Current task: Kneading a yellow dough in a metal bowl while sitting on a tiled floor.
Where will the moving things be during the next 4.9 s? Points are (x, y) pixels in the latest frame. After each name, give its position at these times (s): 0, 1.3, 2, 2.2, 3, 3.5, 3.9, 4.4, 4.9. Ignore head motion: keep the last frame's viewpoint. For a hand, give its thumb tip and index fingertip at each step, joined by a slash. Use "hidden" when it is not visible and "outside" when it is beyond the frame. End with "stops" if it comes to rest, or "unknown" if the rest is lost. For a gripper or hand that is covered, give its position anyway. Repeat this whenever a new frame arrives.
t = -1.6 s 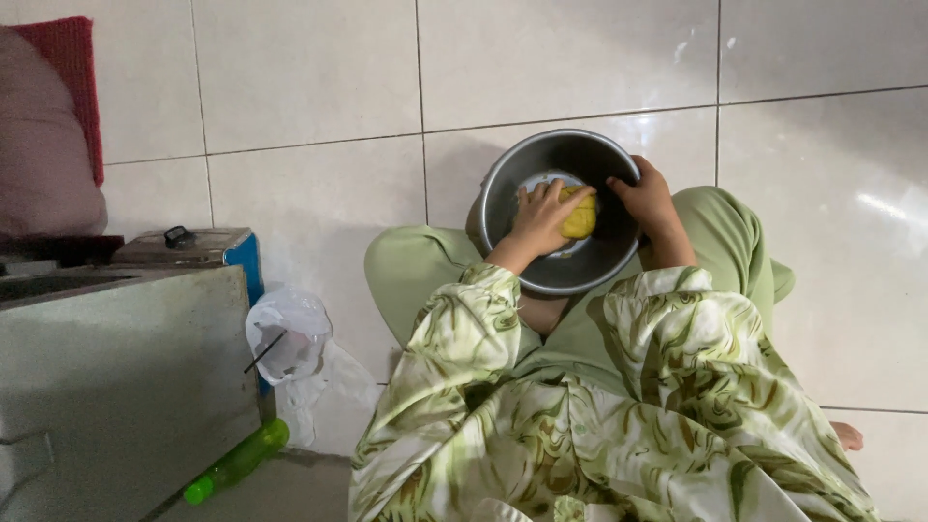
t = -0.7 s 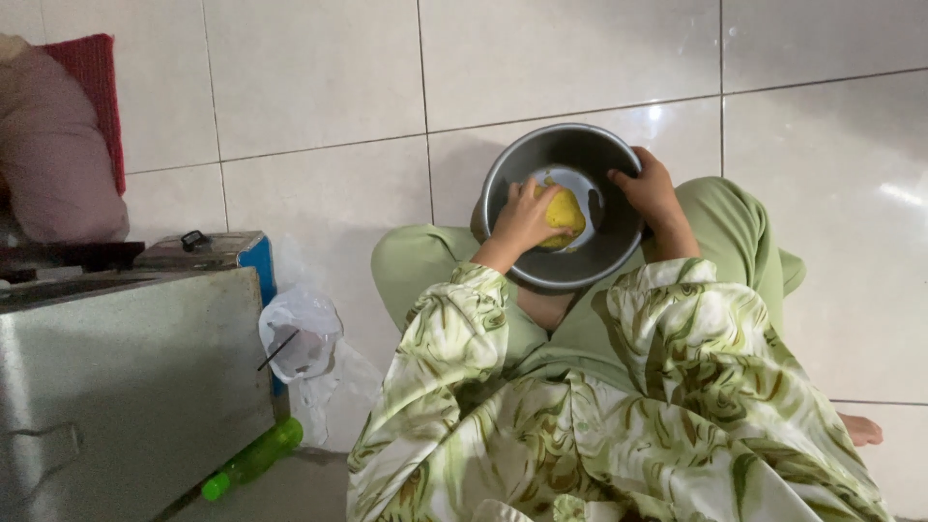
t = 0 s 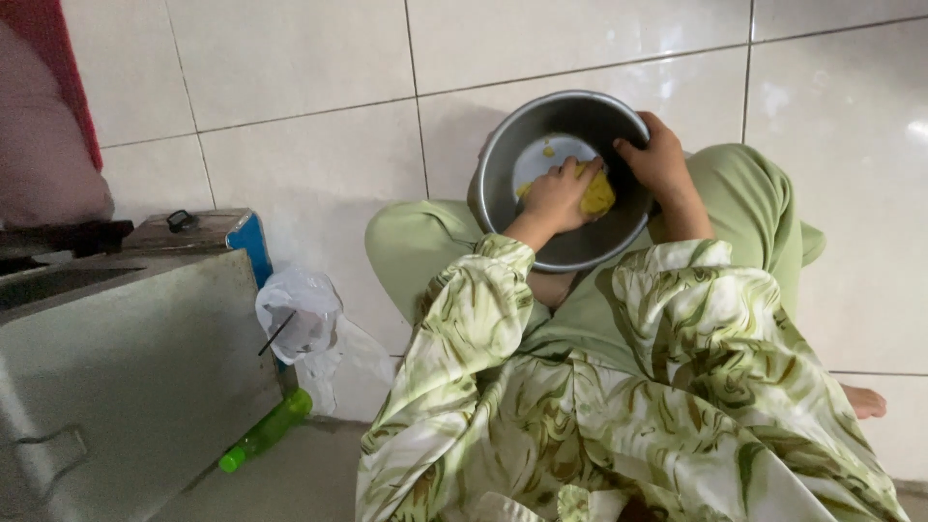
yellow dough ball: (589, 193) (582, 184) (584, 190) (581, 183) (580, 175) (577, 184) (537, 168) (527, 207) (537, 184)
round metal bowl: (566, 181) (562, 183) (562, 185) (562, 185) (560, 183) (556, 187) (553, 190) stops
left hand: (593, 219)/(597, 159) (572, 214)/(589, 156) (570, 225)/(591, 160) (570, 220)/(587, 146) (577, 209)/(577, 145) (552, 212)/(571, 169) (481, 163)/(468, 132) (479, 162)/(477, 131) (479, 167)/(478, 133)
right hand: (618, 144)/(627, 119) (610, 149)/(624, 120) (609, 150)/(621, 122) (608, 154)/(622, 124) (610, 148)/(621, 123) (610, 147)/(626, 103) (549, 201)/(528, 150) (539, 235)/(532, 176) (550, 219)/(547, 158)

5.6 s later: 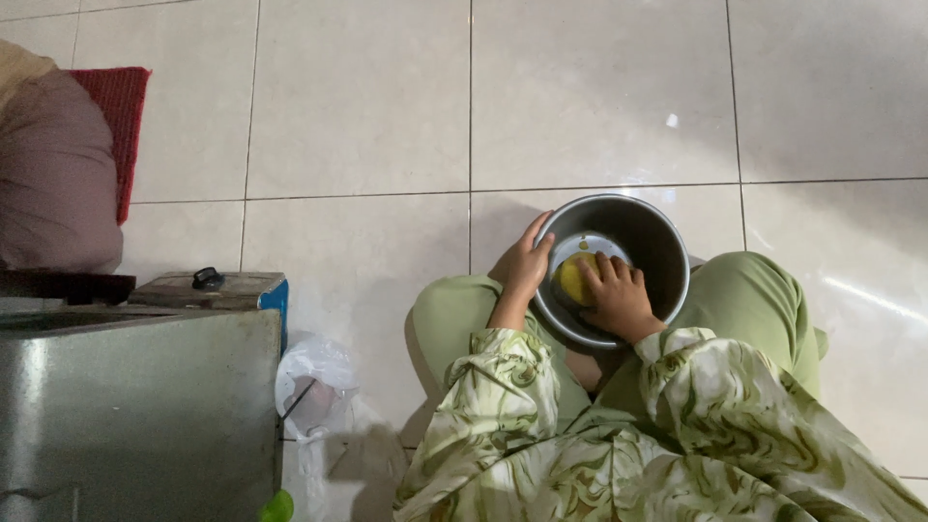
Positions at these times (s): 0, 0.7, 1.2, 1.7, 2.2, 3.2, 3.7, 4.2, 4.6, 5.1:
yellow dough ball: (577, 277) (584, 279) (596, 248) (578, 264) (577, 259) (581, 259) (597, 243) (582, 269) (603, 245) (590, 280)
right hand: (589, 314)/(582, 260) (593, 312)/(583, 268) (593, 279)/(596, 231) (581, 293)/(567, 243) (590, 294)/(573, 234) (567, 282)/(577, 245) (602, 255)/(612, 220) (576, 294)/(573, 247) (592, 246)/(623, 211) (595, 297)/(568, 264)

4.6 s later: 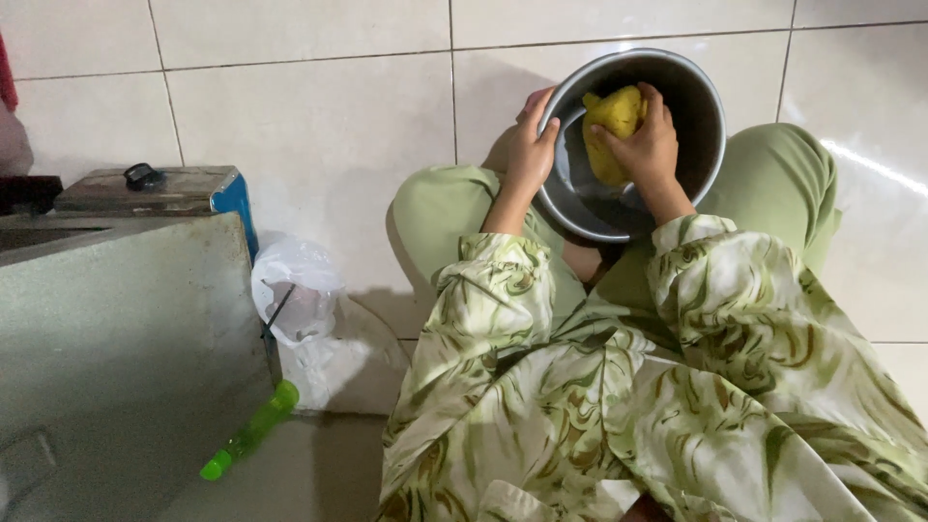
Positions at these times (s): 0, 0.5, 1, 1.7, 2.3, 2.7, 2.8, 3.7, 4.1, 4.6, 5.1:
yellow dough ball: (613, 130) (594, 174) (583, 146) (636, 130) (622, 138) (640, 129) (637, 133) (625, 136) (627, 129) (635, 134) (608, 142)
left hand: (555, 126)/(558, 92) (560, 125)/(563, 86) (557, 131)/(559, 93) (595, 171)/(619, 101) (604, 166)/(641, 95) (632, 159)/(671, 107) (619, 165)/(662, 124) (624, 160)/(645, 118) (610, 162)/(666, 114) (608, 158)/(654, 102) (608, 146)/(640, 119)
right hand: (600, 132)/(644, 85) (598, 193)/(570, 155) (572, 156)/(579, 105) (639, 170)/(663, 95) (765, 94)/(788, 57) (705, 101)/(707, 79) (701, 106)/(703, 83) stops

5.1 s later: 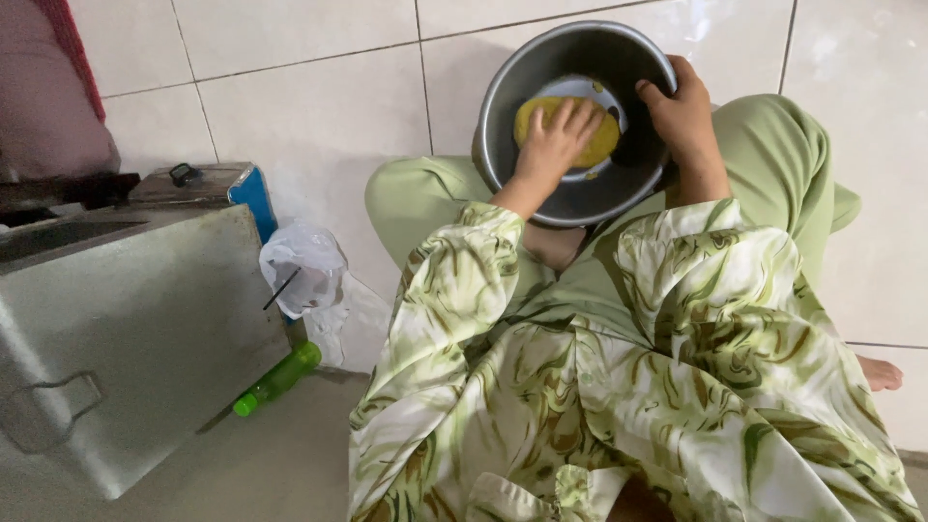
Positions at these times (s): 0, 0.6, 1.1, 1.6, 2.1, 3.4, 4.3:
yellow dough ball: (568, 130) (598, 142) (604, 125) (560, 138) (610, 96) (549, 132) (526, 146)
round metal bowl: (577, 123) (581, 125) (580, 127) (576, 126) (576, 124) (597, 128) (590, 131)
left hand: (570, 134)/(599, 104) (574, 179)/(596, 119) (598, 164)/(585, 88) (566, 164)/(569, 102) (618, 98)/(646, 59) (505, 130)/(500, 93) (498, 136)/(494, 96)
right hand: (647, 88)/(654, 63) (650, 89)/(657, 63) (652, 90)/(658, 68) (647, 87)/(654, 63) (649, 88)/(655, 65) (538, 165)/(543, 114) (520, 171)/(522, 124)

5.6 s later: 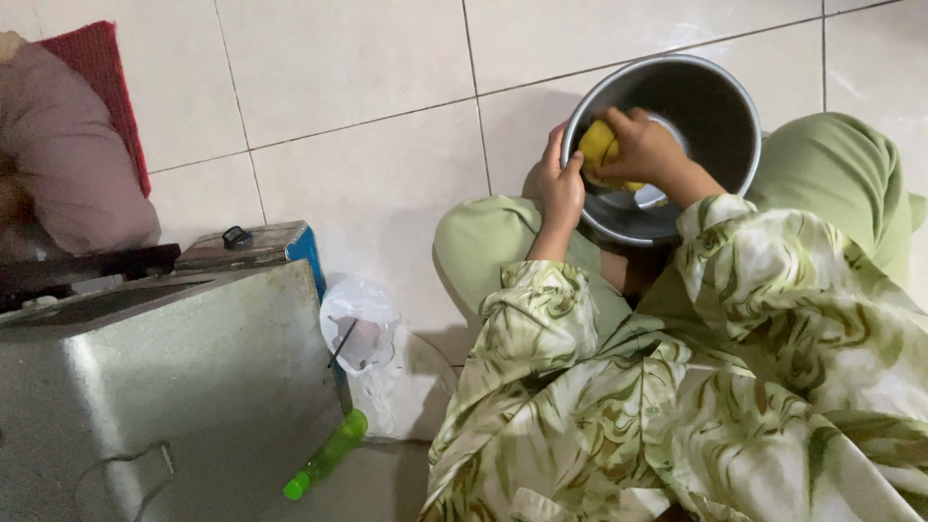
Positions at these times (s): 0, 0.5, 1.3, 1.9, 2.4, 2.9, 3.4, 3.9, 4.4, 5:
yellow dough ball: (608, 152) (612, 189) (653, 151) (647, 154) (647, 142) (631, 146) (630, 140) (657, 148) (640, 145) (645, 169)
right hand: (592, 177)/(598, 116) (617, 220)/(602, 172) (655, 190)/(684, 141) (632, 191)/(638, 135) (637, 178)/(673, 128) (610, 186)/(609, 126) (625, 175)/(626, 118) (654, 184)/(659, 121) (638, 174)/(621, 141) (609, 199)/(639, 135)

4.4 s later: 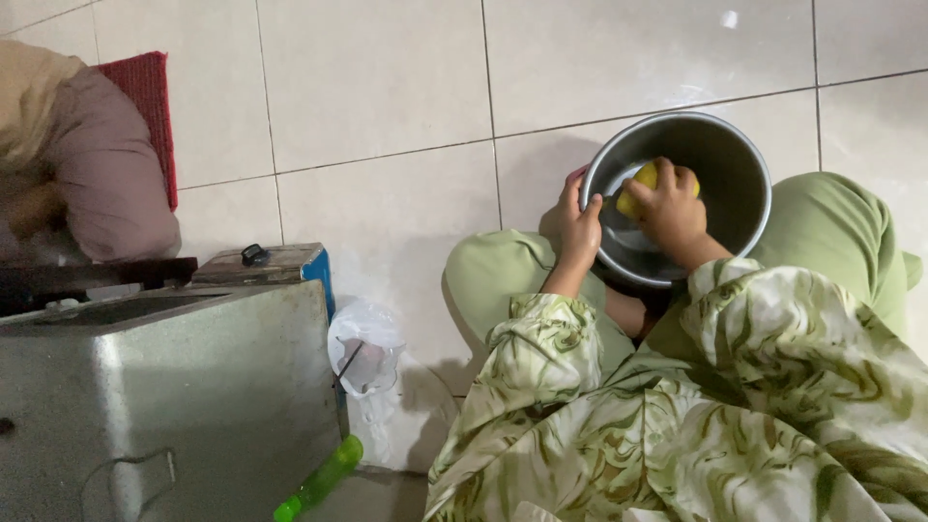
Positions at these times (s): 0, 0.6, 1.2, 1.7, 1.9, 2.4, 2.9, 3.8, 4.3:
yellow dough ball: (650, 190) (654, 212) (663, 181) (648, 176) (635, 180) (672, 199) (620, 177) (652, 182) (658, 179)
left hand: (604, 180)/(589, 161) (601, 184)/(589, 163) (599, 207)/(596, 165) (598, 199)/(595, 161) (596, 200)/(592, 163) (602, 188)/(592, 168) (603, 163)/(588, 148) (593, 196)/(588, 175) (595, 184)/(581, 165)
right hand: (647, 217)/(632, 185) (619, 237)/(650, 180) (652, 199)/(657, 159) (636, 182)/(658, 129) (628, 191)/(636, 142) (657, 234)/(673, 182) (619, 201)/(608, 163) (655, 209)/(644, 167) (655, 209)/(658, 166)

